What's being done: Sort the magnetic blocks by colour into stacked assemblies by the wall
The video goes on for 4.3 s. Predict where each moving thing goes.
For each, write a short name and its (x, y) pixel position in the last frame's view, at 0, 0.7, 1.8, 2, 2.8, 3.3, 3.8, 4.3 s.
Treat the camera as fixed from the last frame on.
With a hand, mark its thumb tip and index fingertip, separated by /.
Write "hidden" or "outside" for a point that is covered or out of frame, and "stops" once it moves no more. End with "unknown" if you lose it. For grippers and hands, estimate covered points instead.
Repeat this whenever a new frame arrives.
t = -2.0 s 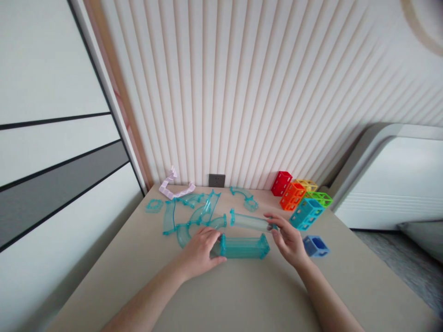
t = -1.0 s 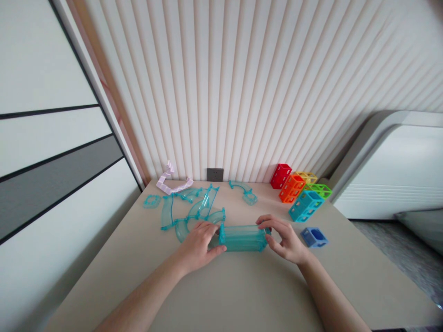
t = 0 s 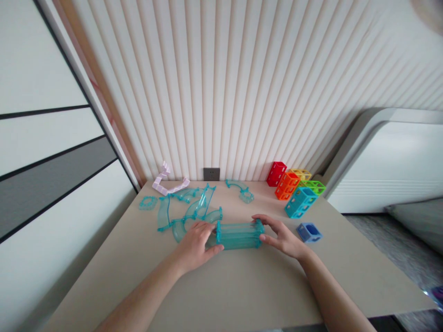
right hand: (259, 237)/(253, 218) (260, 239)/(254, 221) (260, 246)/(253, 224) (259, 243)/(252, 224) (256, 250)/(253, 235) (256, 251)/(250, 231) (255, 251)/(252, 235) (254, 248)/(254, 236)

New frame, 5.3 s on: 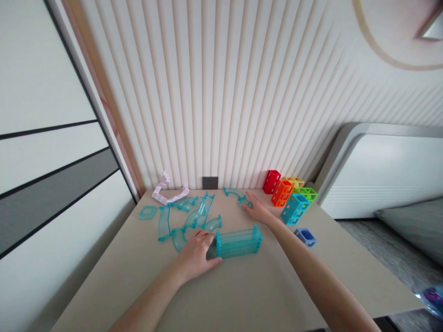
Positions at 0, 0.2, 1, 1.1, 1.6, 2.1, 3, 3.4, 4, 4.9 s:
straight translucent teal track piece: (238, 238) (238, 238) (238, 238) (238, 238) (238, 238) (247, 236) (261, 216) (259, 211) (260, 207) (257, 199)
stack of straight teal track pieces: (238, 245) (238, 245) (238, 245) (238, 245) (238, 245) (247, 242) (261, 221) (259, 216) (259, 211) (257, 203)
teal square magnetic tile: (244, 203) (242, 201) (235, 207) (233, 208) (230, 213) (230, 209) stops
small curved teal track piece: (233, 193) (231, 193) (223, 197) (222, 198) (218, 201) stops
left hand: (219, 259)/(218, 240) (219, 260)/(218, 241) (219, 259)/(218, 240) (219, 259)/(218, 239) (220, 261)/(218, 241) (230, 257)/(229, 242) (247, 230)/(244, 220) (245, 223)/(241, 211) (244, 221)/(240, 212) (241, 228)/(241, 214)
right hand: (243, 205)/(244, 192) (237, 203)/(237, 194) (231, 210)/(227, 204) (231, 211)/(227, 205) (227, 208)/(223, 201) (282, 235)/(274, 228) (262, 251)/(255, 239) (257, 241)/(253, 230) (254, 231)/(254, 223) (250, 221)/(252, 212)

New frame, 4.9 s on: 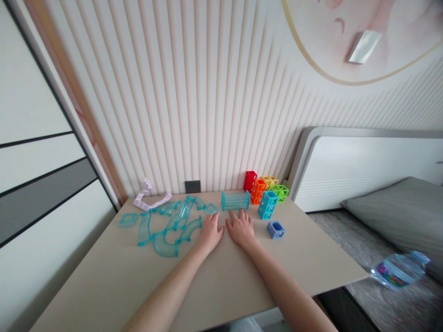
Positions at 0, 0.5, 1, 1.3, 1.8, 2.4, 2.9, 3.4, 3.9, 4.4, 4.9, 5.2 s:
straight translucent teal track piece: (235, 198) (235, 193) (232, 188) (232, 187) stops
stack of straight teal track pieces: (235, 202) (235, 197) (232, 191) (232, 191) stops
left hand: (220, 226)/(220, 213) (221, 234)/(223, 220) (220, 234)/(223, 221) (221, 234)/(224, 221) (221, 234)/(224, 221) (221, 234)/(225, 221) (221, 234)/(225, 221) (215, 249)/(224, 244) (184, 222)/(185, 213) (184, 227)/(182, 221) (182, 221)/(183, 219) (181, 218)/(181, 216)
right hand: (228, 219)/(231, 210) (227, 212)/(230, 204) (226, 205)/(229, 198) (226, 204)/(228, 197) (225, 202)/(227, 196) (225, 201)/(227, 195) (224, 201)/(227, 195) (226, 204)/(227, 201) (226, 208)/(223, 205) stops

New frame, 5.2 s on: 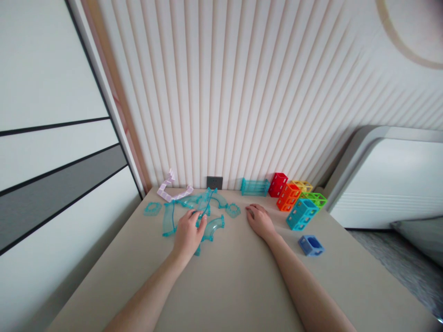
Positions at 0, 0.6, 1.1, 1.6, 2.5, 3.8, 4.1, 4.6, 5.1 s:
left hand: (204, 215)/(205, 213) (201, 214)/(201, 219) (193, 210)/(195, 218) (185, 206)/(191, 217) (190, 208)/(195, 217) (183, 206)/(190, 214) (184, 206)/(190, 214) (181, 204)/(189, 214) (187, 204)/(192, 216)
right hand: (249, 212)/(245, 209) (249, 212)/(245, 209) (249, 212)/(245, 209) (249, 211)/(245, 207) (212, 219)/(211, 205) stops

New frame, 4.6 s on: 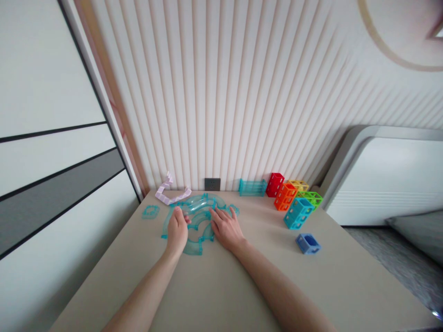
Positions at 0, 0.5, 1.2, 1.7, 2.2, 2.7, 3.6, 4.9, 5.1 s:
large curved teal track piece: (199, 205) (202, 205) (196, 199) (208, 212) (211, 222) (236, 209) (229, 211) (222, 212) (222, 212)
large curved teal track piece: (167, 221) (167, 221) (167, 221) (167, 221) (167, 221) (175, 214) (179, 209) stops
left hand: (178, 206)/(187, 216) (184, 206)/(190, 218) (174, 204)/(185, 212) (182, 207)/(190, 220) (198, 216)/(199, 223) (179, 217)/(175, 212) (178, 215)/(181, 210) (182, 220)/(183, 215) (183, 221)/(183, 214)
right hand: (212, 221)/(208, 209) (213, 220)/(211, 209) (214, 219)/(213, 207) (227, 218)/(225, 203) (222, 232)/(218, 218) (229, 223)/(232, 209) (227, 227)/(228, 212) (224, 230)/(225, 213) (224, 230)/(224, 213)

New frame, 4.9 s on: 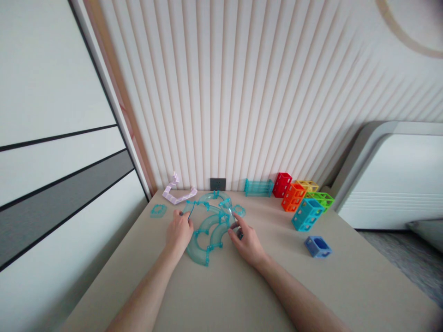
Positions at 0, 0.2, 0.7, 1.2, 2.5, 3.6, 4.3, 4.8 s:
large curved teal track piece: (228, 212) (228, 212) (226, 214) (229, 209) (201, 214) (236, 210) (233, 227) (232, 225)
large curved teal track piece: (188, 210) (188, 210) (187, 211) (188, 211) (180, 206) (205, 222) (222, 232) (212, 225)
left hand: (188, 219)/(189, 214) (190, 220)/(189, 214) (193, 218)/(188, 219) (189, 216)/(187, 219) (181, 207)/(182, 205) (210, 216)/(210, 214) (224, 232)/(222, 216) (222, 227)/(220, 215)
right hand: (230, 230)/(230, 213) (231, 230)/(230, 213) (231, 230)/(230, 214) (227, 227)/(229, 217) (194, 216)/(201, 214) (237, 217)/(238, 204) (230, 235)/(225, 220) (230, 234)/(226, 220)

